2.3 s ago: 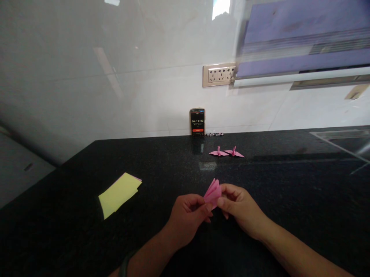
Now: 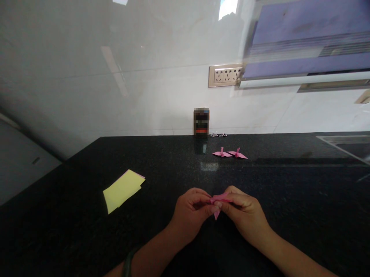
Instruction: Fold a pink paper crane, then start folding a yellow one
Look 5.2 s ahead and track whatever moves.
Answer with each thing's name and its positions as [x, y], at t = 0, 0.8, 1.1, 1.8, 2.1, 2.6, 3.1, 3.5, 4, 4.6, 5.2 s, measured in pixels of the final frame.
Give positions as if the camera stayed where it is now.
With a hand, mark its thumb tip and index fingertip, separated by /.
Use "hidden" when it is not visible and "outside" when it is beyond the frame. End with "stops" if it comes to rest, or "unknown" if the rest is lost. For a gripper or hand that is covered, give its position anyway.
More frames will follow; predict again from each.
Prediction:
partly folded pink paper: [217, 203] [213, 193] [215, 193] [217, 200] [214, 198] [211, 201] [207, 200] [209, 200] [210, 203] [216, 206] [217, 208]
left hand: [218, 209]/[216, 205] [219, 208]/[220, 208] [221, 209]/[221, 210] [209, 199]/[211, 210] [215, 204]/[212, 209] [215, 205]/[212, 208] [216, 203]/[212, 197] [214, 204]/[213, 199] [214, 202]/[217, 207] [211, 197]/[217, 198] [212, 199]/[219, 201]
right hand: [217, 203]/[212, 202] [216, 195]/[219, 209] [217, 197]/[220, 209] [214, 203]/[212, 202] [216, 200]/[213, 201] [218, 201]/[217, 196] [220, 203]/[214, 205] [220, 202]/[218, 208] [217, 203]/[217, 211] [218, 198]/[220, 203] [217, 198]/[223, 204]

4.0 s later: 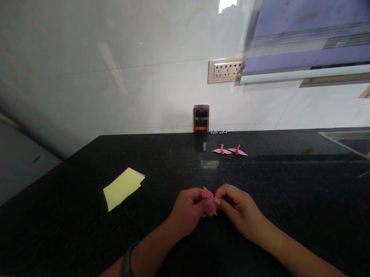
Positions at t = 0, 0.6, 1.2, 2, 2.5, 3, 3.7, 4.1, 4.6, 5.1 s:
partly folded pink paper: [210, 200] [215, 203] [217, 205] [216, 213] [209, 206] [210, 207] [212, 205] [214, 212] [218, 201] [218, 204]
left hand: [214, 199]/[217, 204] [211, 194]/[217, 195] [212, 196]/[219, 198] [214, 197]/[213, 202] [207, 193]/[207, 197] [208, 195]/[207, 199] [209, 192]/[208, 197] [212, 196]/[211, 201] [214, 197]/[213, 210] [213, 200]/[212, 215]
right hand: [217, 200]/[217, 208] [218, 195]/[220, 200] [217, 195]/[223, 201] [215, 205]/[220, 208] [211, 203]/[215, 205] [213, 202]/[214, 210] [217, 196]/[217, 212] [210, 203]/[215, 213] [215, 195]/[219, 206] [216, 196]/[217, 207]

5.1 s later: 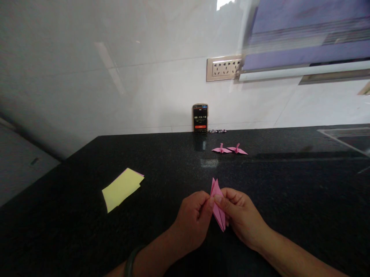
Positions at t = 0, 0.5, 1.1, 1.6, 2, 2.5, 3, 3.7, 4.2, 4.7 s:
partly folded pink paper: [218, 205] [219, 196] [218, 197] [224, 208] [215, 193] [208, 193] [209, 197] [204, 199] stops
left hand: [213, 200]/[212, 215] [217, 200]/[220, 210] [218, 201]/[219, 217] [224, 211]/[226, 229] [211, 194]/[213, 202] [198, 190]/[196, 197] [203, 199]/[209, 202] [203, 204]/[206, 205] [205, 203]/[206, 205] [202, 201]/[205, 205]
right hand: [216, 196]/[217, 207] [220, 193]/[219, 203] [217, 196]/[217, 205] [222, 188]/[230, 206] [222, 183]/[223, 194] [218, 190]/[223, 199] [217, 196]/[221, 202] [210, 204]/[209, 206] [213, 201]/[210, 203] [211, 204]/[210, 206]

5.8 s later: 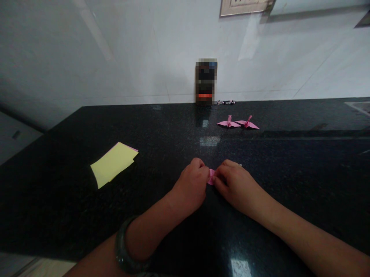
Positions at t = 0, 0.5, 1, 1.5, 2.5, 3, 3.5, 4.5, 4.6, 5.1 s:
partly folded pink paper: [211, 177] [212, 177] [213, 177] [216, 177] [216, 182] [218, 178] [218, 182] [215, 180] stops
left hand: [204, 178]/[209, 182] [203, 177]/[209, 180] [206, 190]/[217, 180] [210, 194]/[212, 188] [213, 186]/[211, 191] [230, 204]/[212, 179] [214, 190]/[214, 188] [211, 182]/[214, 187] [210, 181]/[214, 188] [212, 186]/[214, 187]
right hand: [217, 176]/[218, 183] [220, 177]/[221, 183] [223, 178]/[223, 184] [227, 197]/[222, 198] [222, 182]/[229, 190] [233, 191]/[224, 189] [226, 186]/[221, 185] [221, 186]/[219, 188] [221, 185]/[218, 188] [223, 185]/[220, 190]

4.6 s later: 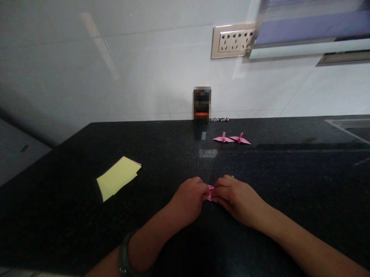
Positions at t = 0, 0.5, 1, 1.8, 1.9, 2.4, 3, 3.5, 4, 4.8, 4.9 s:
left hand: [206, 193]/[209, 199] [207, 198]/[210, 199] [205, 196]/[210, 199] [207, 194]/[209, 200] [205, 194]/[209, 200] [204, 195]/[208, 201] [206, 193]/[208, 198] [205, 193]/[208, 199] [201, 198]/[210, 197] [205, 212]/[212, 204] [205, 214]/[210, 205]
right hand: [215, 197]/[213, 199] [217, 197]/[215, 201] [214, 199]/[213, 200] [215, 196]/[213, 199] [215, 197]/[213, 198] [216, 195]/[215, 203] [217, 194]/[218, 201] [218, 195]/[219, 200] [217, 194]/[220, 199] [223, 207]/[214, 203] [224, 210]/[216, 206]

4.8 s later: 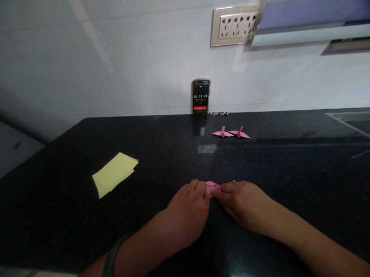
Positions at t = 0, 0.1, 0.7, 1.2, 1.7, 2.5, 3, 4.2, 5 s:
partly folded pink paper: [212, 188] [212, 188] [211, 188] [212, 191] [208, 174] [212, 186] stops
left hand: [204, 207]/[211, 200] [205, 209]/[209, 201] [204, 212]/[209, 206] [208, 195]/[206, 202] [217, 178]/[220, 186] [213, 188]/[214, 187] [210, 187]/[211, 190] [205, 193]/[211, 196] [207, 190]/[208, 195]
right hand: [223, 202]/[213, 198] [223, 205]/[215, 201] [229, 204]/[217, 201] [222, 187]/[220, 189] [224, 184]/[220, 187] [223, 184]/[219, 185] [218, 188]/[215, 190] [219, 196]/[215, 197] [217, 192]/[216, 194]

